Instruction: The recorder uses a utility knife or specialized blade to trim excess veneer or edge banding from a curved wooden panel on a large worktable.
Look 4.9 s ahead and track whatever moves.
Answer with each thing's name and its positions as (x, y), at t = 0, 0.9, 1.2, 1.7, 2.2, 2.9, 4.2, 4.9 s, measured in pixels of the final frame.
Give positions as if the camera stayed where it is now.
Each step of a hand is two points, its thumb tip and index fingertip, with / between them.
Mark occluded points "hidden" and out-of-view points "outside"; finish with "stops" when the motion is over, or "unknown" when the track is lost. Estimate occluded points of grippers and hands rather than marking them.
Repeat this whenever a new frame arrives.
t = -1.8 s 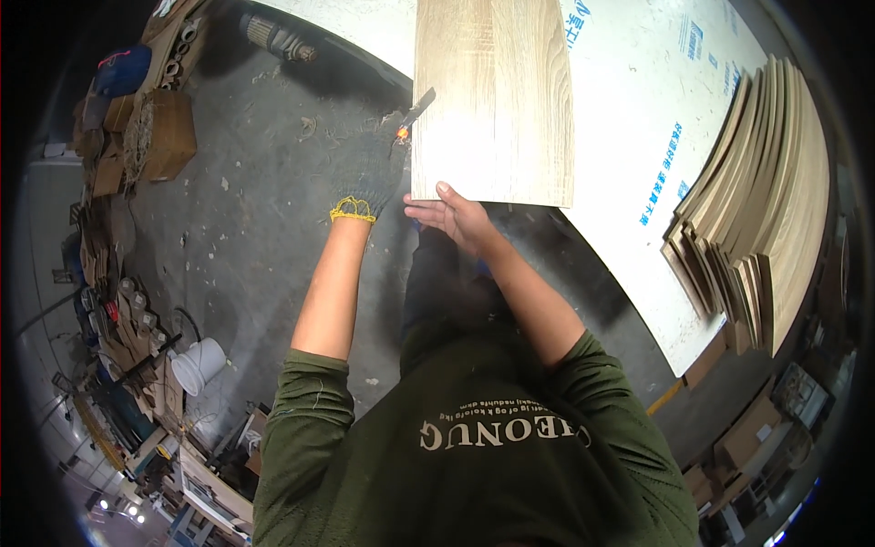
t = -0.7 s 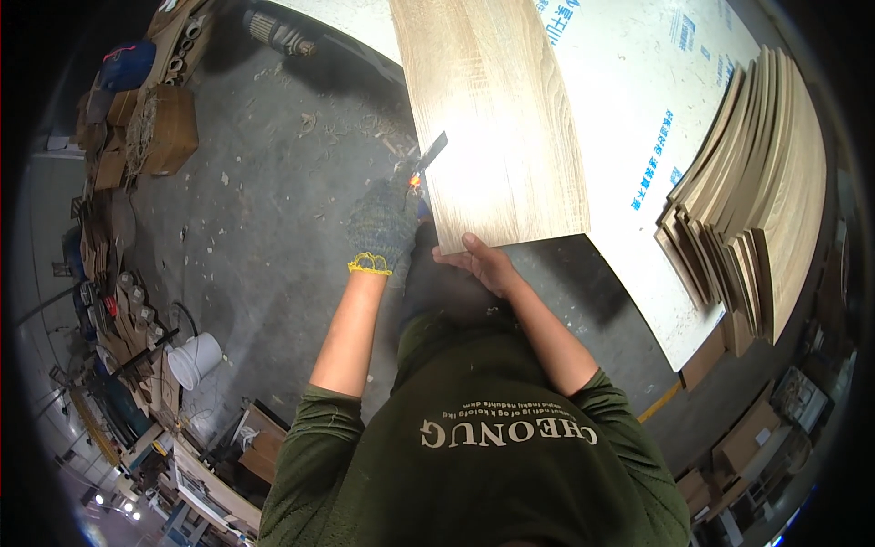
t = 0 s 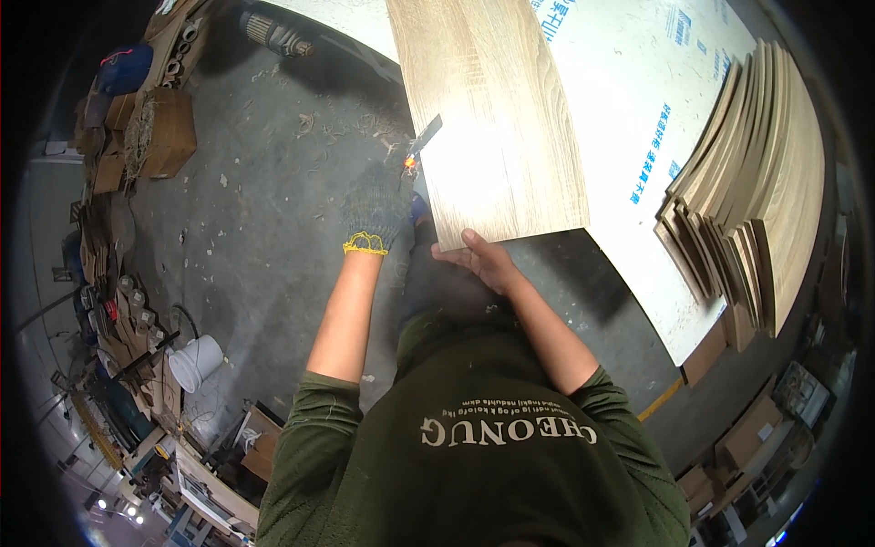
light wooden panel with rounded corner: (474, 77) (474, 78) (474, 76) (474, 77) (477, 84) (507, 96) (455, 82) (454, 82)
orange utility knife: (410, 163) (399, 126) (396, 113) (389, 84) (374, 49) (410, 109) (348, 125) (319, 107)
left hand: (410, 174)/(400, 150) (400, 133)/(391, 112) (399, 118)/(389, 100) (392, 89)/(382, 74) (376, 52)/(368, 40) (407, 119)/(396, 98) (347, 136)/(337, 132) (323, 107)/(310, 104)
right hand: (467, 232)/(445, 222) (462, 230)/(441, 228) (462, 233)/(444, 227) (463, 235)/(446, 233) (477, 240)/(466, 244) (544, 86)/(578, 71) (479, 53)/(505, 30) (482, 55)/(507, 31)

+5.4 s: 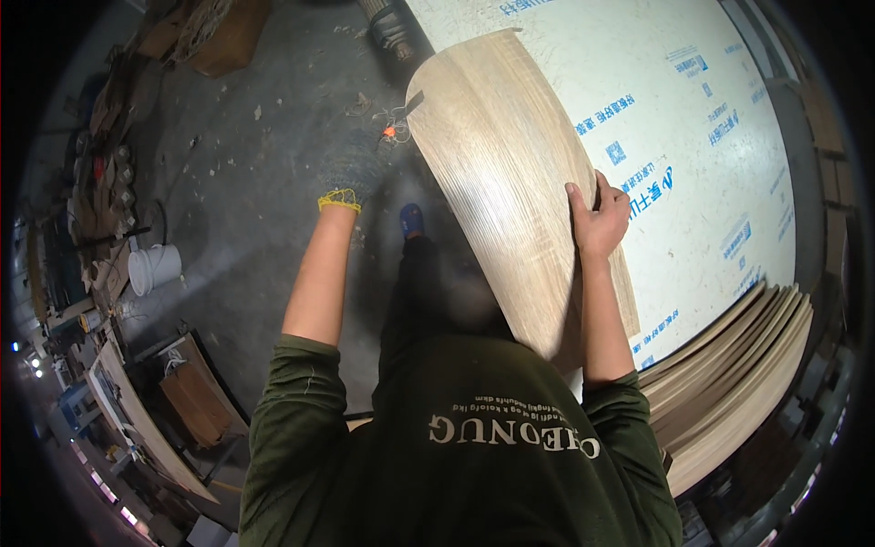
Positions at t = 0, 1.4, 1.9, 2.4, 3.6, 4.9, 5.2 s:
light wooden panel with rounded corner: (526, 191) (529, 191) (526, 202) (579, 203) (576, 228) (589, 255) (588, 254)
orange utility knife: (390, 131) (428, 64) (370, 109) (372, 260) (392, 197) (391, 230) (387, 232)
left hand: (390, 138)/(379, 118) (426, 74)/(421, 55) (387, 114)/(381, 95) (388, 180)/(386, 183) (406, 197)/(408, 191) (372, 230)/(374, 224) (366, 236)/(372, 224)
right hand: (567, 188)/(600, 176) (567, 201)/(599, 182) (488, 283)/(470, 230) (573, 268)/(602, 229) (501, 194)/(526, 170) (620, 210)/(633, 185) unknown

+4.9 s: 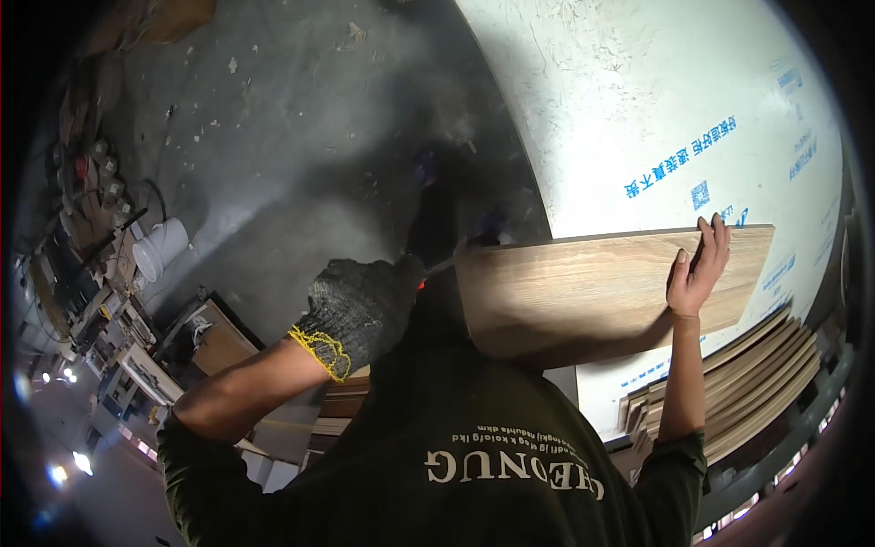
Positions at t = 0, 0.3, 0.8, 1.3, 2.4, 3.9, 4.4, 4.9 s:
light wooden panel with rounded corner: (636, 290) (635, 286) (633, 279) (640, 237) (628, 266) stops
orange utility knife: (418, 284) (414, 286) (416, 216) (437, 178) (455, 311) (443, 267) (433, 236) (391, 198)
left hand: (396, 290)/(397, 275) (390, 296)/(394, 277) (421, 230)/(412, 225) (442, 190)/(450, 167) (462, 318)/(445, 298) (445, 279)/(430, 248) (434, 247)/(416, 216) (402, 215)/(386, 198)

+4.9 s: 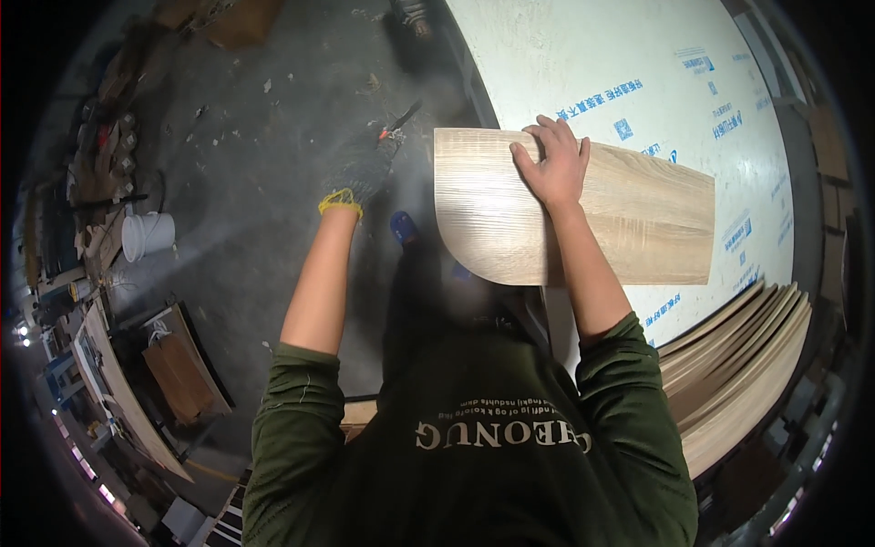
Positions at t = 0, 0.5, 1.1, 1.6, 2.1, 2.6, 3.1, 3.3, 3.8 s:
light wooden panel with rounded corner: (581, 209) (581, 210) (577, 208) (574, 207) (575, 209) (574, 211) (573, 211) (574, 211) (545, 166)
orange utility knife: (384, 135) (401, 243) (395, 158) (408, 155) (400, 153) (383, 320) (426, 317) (431, 310) (402, 80)
left hand: (391, 144)/(379, 141) (417, 227)/(413, 220) (414, 163)/(416, 145) (436, 149)/(446, 128) (432, 157)/(433, 134) (443, 294)/(449, 271) (460, 284)/(474, 262) (445, 245)/(451, 218) (429, 72)/(448, 57)

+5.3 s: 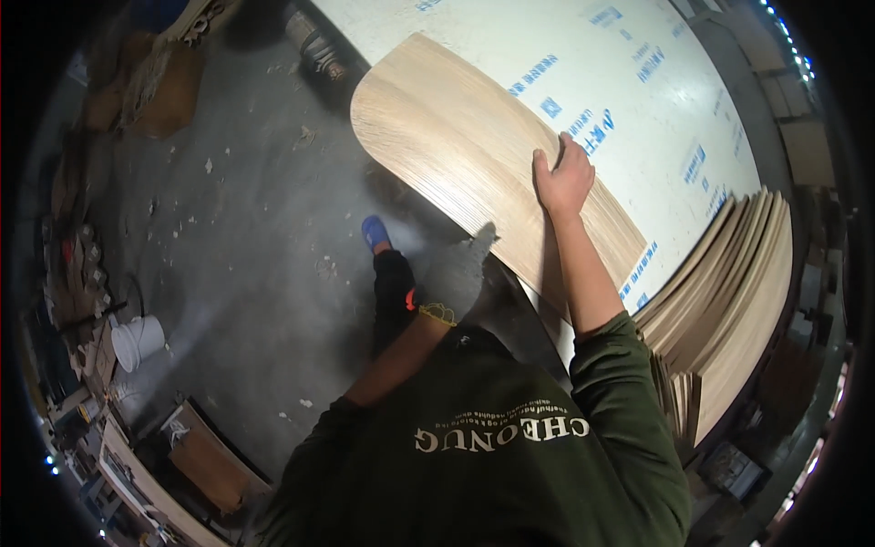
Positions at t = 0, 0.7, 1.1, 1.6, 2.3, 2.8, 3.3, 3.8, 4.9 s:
light wooden panel with rounded corner: (495, 171) (479, 189) (478, 158) (491, 158) (488, 156) (492, 150) (499, 130) (496, 145) (563, 102)
orange utility knife: (431, 280) (339, 161) (404, 222) (408, 231) (400, 296) (356, 266) (313, 236) (274, 208) (311, 196)
left hand: (469, 251)/(479, 225) (359, 142)/(358, 119) (430, 213)/(422, 188) (429, 215)/(439, 187) (438, 273)/(452, 247) (422, 347)/(414, 329) (318, 313)/(316, 290) (335, 159)/(338, 144) (340, 161)/(346, 167)
right hand: (541, 157)/(567, 138) (540, 339)/(561, 283) (512, 317)/(532, 252) (541, 301)/(571, 244) (538, 292)/(569, 239) (454, 273)/(464, 216) (404, 138)/(403, 88) (459, 237)/(464, 193) (604, 202)/(625, 213)

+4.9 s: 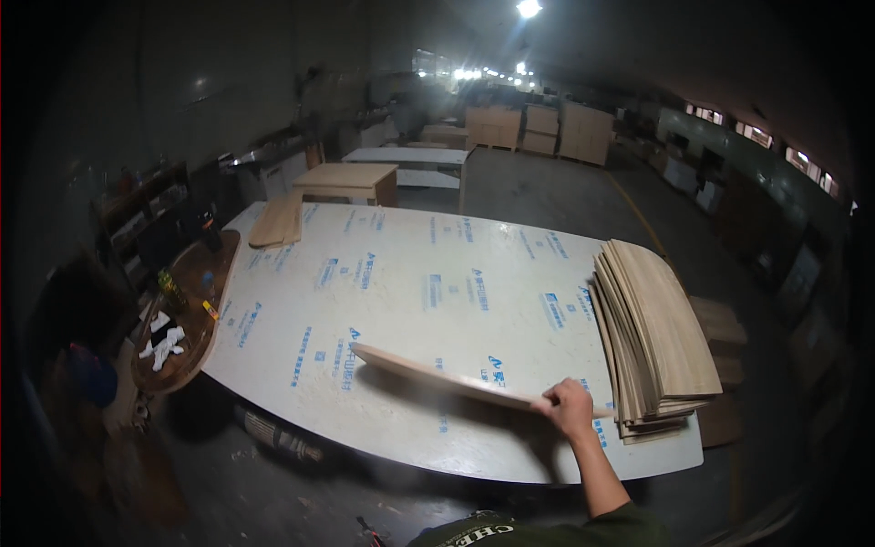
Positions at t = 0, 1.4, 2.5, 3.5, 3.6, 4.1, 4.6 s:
light wooden panel with rounded corner: (472, 386) (444, 428) stops
orange utility knife: (373, 536) (434, 517) (494, 543) outside outside outside (462, 540)
left hand: (375, 505)/(381, 506) (439, 487)/(434, 470) (517, 521)/(511, 519) (550, 526)/(542, 520) (535, 534)/(526, 529) outside (462, 534)/(464, 534)
right hand: (535, 407)/(549, 399) (522, 450)/(518, 417) (522, 445)/(516, 416) (522, 445)/(515, 416) (517, 457)/(510, 423) (474, 485)/(443, 468) (523, 508)/(502, 482)

